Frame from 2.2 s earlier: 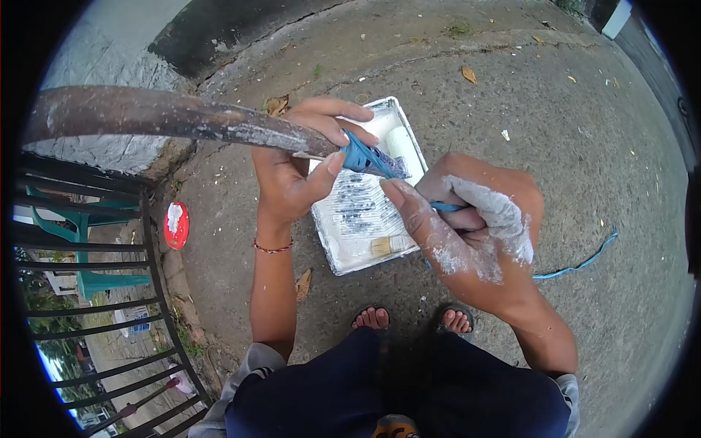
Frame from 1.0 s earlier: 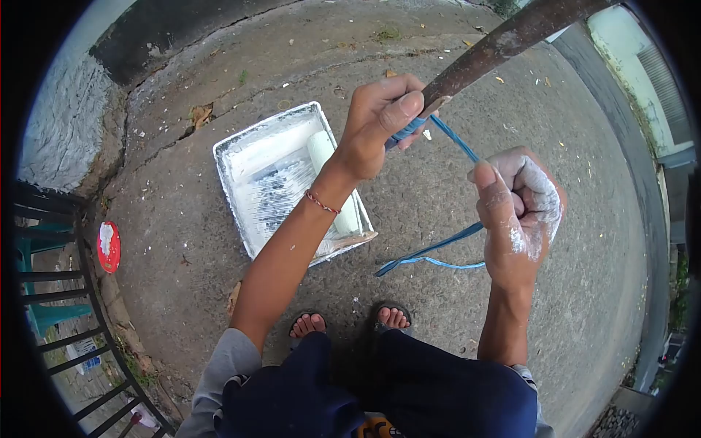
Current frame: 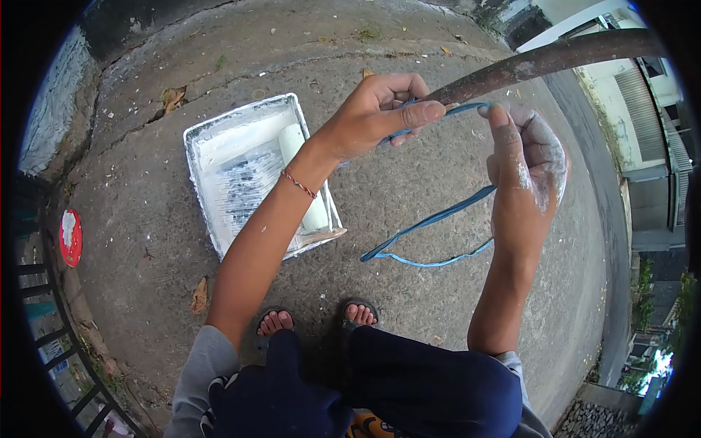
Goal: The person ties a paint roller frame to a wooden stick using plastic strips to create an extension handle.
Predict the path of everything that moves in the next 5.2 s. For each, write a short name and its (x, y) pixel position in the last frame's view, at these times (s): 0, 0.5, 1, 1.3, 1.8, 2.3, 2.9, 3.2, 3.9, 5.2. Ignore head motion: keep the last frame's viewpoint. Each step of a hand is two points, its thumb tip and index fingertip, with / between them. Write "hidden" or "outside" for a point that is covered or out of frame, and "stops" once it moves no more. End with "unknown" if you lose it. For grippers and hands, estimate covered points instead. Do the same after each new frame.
long brown wooden stick: (542, 60) (518, 41) (528, 36) (545, 38) (547, 37) (539, 38) (544, 42) (541, 42) (552, 65) (368, 18)
paint roller with blue handle: (295, 151) (284, 156) (283, 166) (280, 168) (270, 163) (252, 173) (245, 181) (245, 181) (253, 182) (279, 203)
blue plastic strip: (476, 197) (470, 196) (471, 207) (477, 197) (464, 196) (471, 192) (429, 220) (429, 217) (406, 233) (385, 189)
left hand: (440, 111)/(429, 120) (431, 102)/(416, 109) (437, 111)/(410, 107) (427, 96)/(412, 111) (418, 103)/(409, 115) (414, 107)/(396, 114) (416, 113)/(388, 115) (415, 113)/(387, 116) (428, 125)/(401, 120) (331, 122)/(327, 106)
right hand: (494, 111)/(488, 121) (486, 106)/(481, 114) (478, 102)/(484, 117) (485, 93)/(486, 106) (470, 86)/(466, 98) (473, 87)/(472, 97) (461, 113)/(450, 107) (463, 121)/(454, 118) (461, 147)/(446, 138) (383, 87)/(388, 97)

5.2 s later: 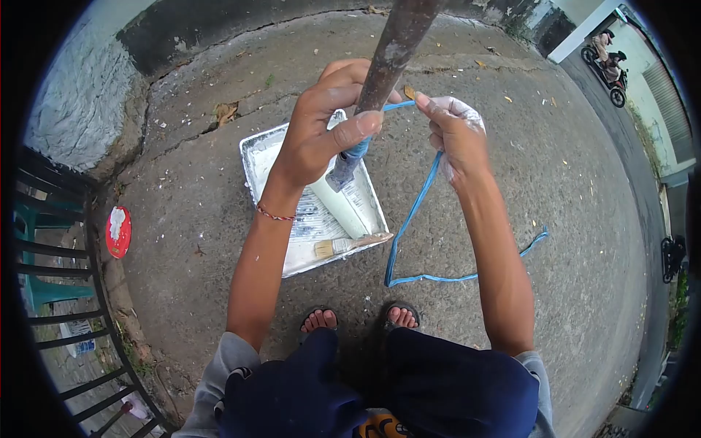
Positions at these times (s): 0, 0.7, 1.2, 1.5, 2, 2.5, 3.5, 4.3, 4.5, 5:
long brown wooden stick: (396, 44) (389, 41) (361, 47) (352, 54) (358, 52) (369, 52) (383, 53) (399, 24) (404, 18) (379, 17)
paint roller with blue handle: (336, 188) (349, 190) (326, 193) (324, 194) (321, 198) (329, 211) (320, 218) (311, 222) (309, 226) (293, 200)
blue plastic strip: (425, 188) (468, 210) (448, 222) (443, 213) (449, 214) (387, 228) (382, 207) (399, 206) (407, 210) (399, 200)
left hand: (376, 123)/(373, 114) (399, 112)/(387, 108) (376, 121)/(364, 111) (386, 152)/(376, 117) (380, 126)/(376, 122) (380, 120)/(373, 117) (384, 128)/(366, 124) (355, 115)/(358, 114) (359, 114)/(348, 127) (348, 95)/(343, 71)
right hand: (419, 100)/(424, 108) (465, 119)/(467, 132) (440, 143)/(443, 153) (442, 128)/(443, 139) (446, 128)/(445, 137) (371, 112)/(377, 88) (366, 124)/(375, 106) (388, 79)/(385, 87) (384, 106)/(396, 93) (389, 99)/(396, 65)

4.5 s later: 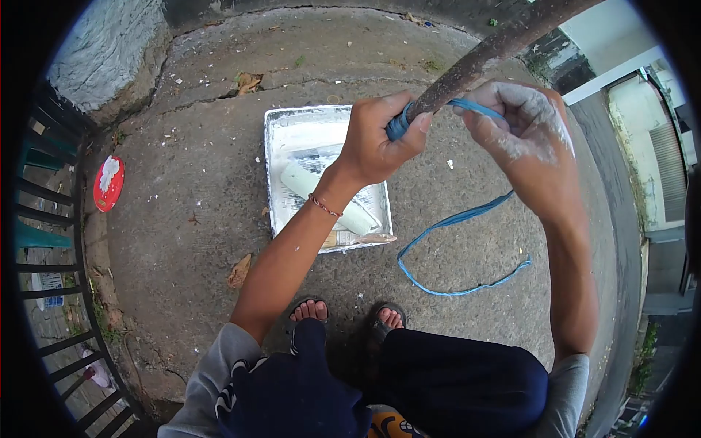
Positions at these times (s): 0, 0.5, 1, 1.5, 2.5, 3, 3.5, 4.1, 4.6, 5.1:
long brown wooden stick: (493, 51) (475, 43) (462, 51) (463, 45) (496, 35) (495, 73) (445, 110) (420, 119) (459, 106) (437, 115)
paint roller with blue handle: (353, 214) (344, 185) (348, 185) (345, 185) (342, 191) (317, 179) (292, 138) (300, 132) (293, 142) (294, 143)
blue plastic strip: (460, 217) (451, 206) (444, 202) (418, 221) (414, 256) (374, 231) (369, 208) (415, 185) (375, 214) (359, 195)
left hand: (432, 120)/(410, 129) (427, 101)/(424, 77) (422, 102)/(427, 72) (422, 101)/(423, 66) (395, 113)/(411, 101) (390, 154)/(391, 115) (393, 168)/(388, 127) (382, 165)/(390, 144) (400, 165)/(392, 127) (383, 176)/(388, 140)
right hand: (466, 123)/(470, 114) (466, 117)/(476, 89) (458, 113)/(461, 103) (436, 133)/(437, 120) (402, 173)/(409, 166) (399, 178)/(398, 167) (405, 188)/(408, 183) (408, 182)/(410, 161) (402, 208)/(399, 178) (404, 179)/(405, 150)

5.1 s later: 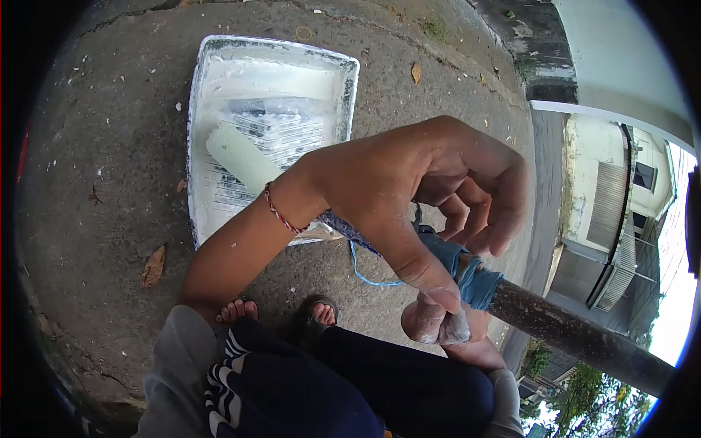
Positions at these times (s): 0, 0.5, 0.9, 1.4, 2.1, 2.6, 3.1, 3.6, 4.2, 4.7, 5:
long brown wooden stick: (580, 337) (569, 340) (571, 331) (617, 215) (575, 99) (509, 46) (653, 298) (638, 310) (579, 168) (482, 79) (490, 47)
paint roller with blue handle: (250, 164) (253, 158) (255, 165) (256, 217) (342, 271) (346, 240) (524, 387) (559, 363) (471, 290) (368, 224) (369, 227)
blue plastic strip: (358, 274) (364, 271) (365, 277) (383, 320) (416, 342) (423, 278) (430, 295) (435, 287) (437, 285) (427, 276) (421, 284)
left hand: (434, 308)/(468, 257) (425, 304)/(456, 268) (434, 293)/(466, 258) (471, 232)/(480, 156) (461, 176)/(450, 151) (430, 149)/(424, 125) unknown
right hand: (430, 262)/(457, 238) (433, 251)/(451, 233) (440, 242)/(453, 232) (414, 230)/(430, 211) (445, 217)/(421, 220) (405, 179)/(390, 194) (398, 215)/(365, 236) (382, 210)/(353, 234) (411, 200)/(374, 220) (405, 187)/(383, 206) (384, 205)/(357, 220)

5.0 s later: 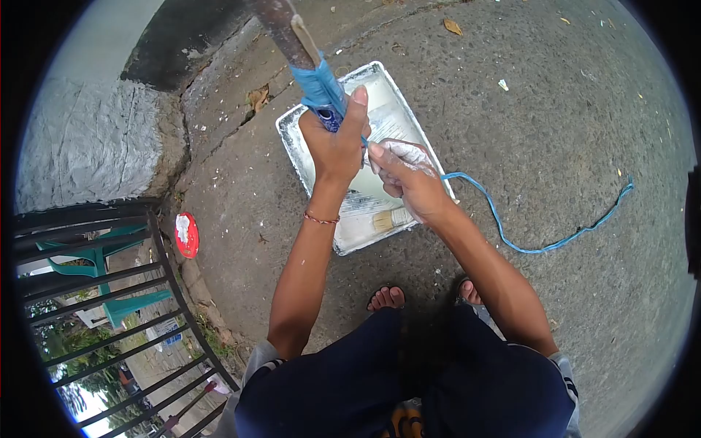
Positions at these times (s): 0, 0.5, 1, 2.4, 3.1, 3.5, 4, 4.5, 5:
long brown wooden stick: (283, 27) hidden hidden (55, 279) (73, 377) (80, 229) (188, 54) (226, 38) (275, 24)
paint roller with blue handle: (364, 170) (313, 195) (289, 248) (358, 306) (345, 357) (363, 323) (345, 242) (311, 211) (321, 200)
blue plastic strip: (495, 214) (517, 276) (528, 295) (437, 290) (447, 287) (444, 294) (457, 258) (451, 211) (438, 203)
left hand: (361, 89)/(358, 117) (294, 105)/(286, 138) (163, 254)/(244, 205) (259, 336)/(319, 277) (184, 397)/(286, 340) (256, 340)/(337, 291) (346, 183)/(341, 189) (306, 146)/(320, 142) (343, 128)/(343, 119)
right hand: (374, 148)/(376, 171) (346, 184)/(363, 201) (335, 211)/(359, 219) (374, 207)/(380, 206) (361, 206)/(377, 207) (344, 205)/(356, 223) (347, 109)/(365, 151) (317, 84)/(343, 117) (311, 94)/(333, 121)

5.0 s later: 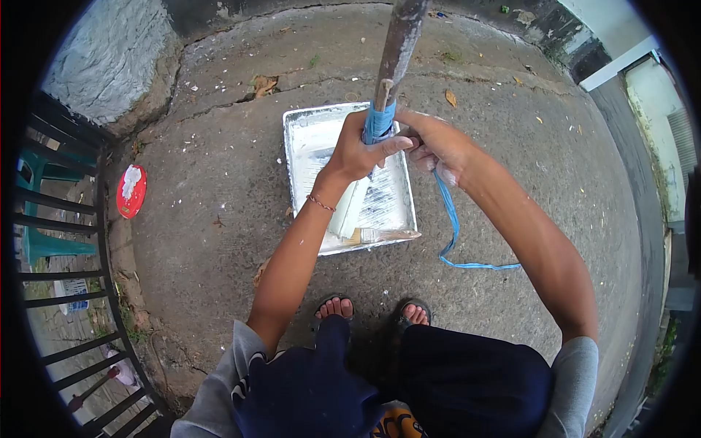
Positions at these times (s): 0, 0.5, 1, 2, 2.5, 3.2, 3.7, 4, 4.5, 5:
long brown wooden stick: (399, 46) (464, 40) (441, 33) (514, 13) (603, 27) (576, 65) (611, 133) (603, 144) (571, 118) (585, 128)
paint roller with blue handle: (354, 192) (348, 217) (351, 211) (351, 167) (346, 174) (335, 184) (341, 192) stops
blue plastic strip: (452, 217) (468, 211) (504, 215) (467, 230) (510, 248) (484, 254) (489, 274) (471, 260) (447, 282) (467, 261)
left hand: (409, 144)/(395, 137) (419, 154)/(408, 133) (410, 146)/(392, 158) (426, 147)/(403, 160) (440, 159)/(408, 166) (435, 163)/(408, 161) (448, 182)/(431, 171) (455, 187)/(432, 176) (446, 185)/(414, 174) (448, 191)/(423, 172)
right hand: (392, 109)/(394, 135) (420, 114)/(421, 138) (474, 88)/(466, 114) (455, 87)/(462, 71) (516, 89)/(507, 73) (550, 148)/(528, 106) (514, 208)/(502, 176) (466, 186)/(473, 185) (470, 140)/(472, 194) (477, 127)/(482, 155)

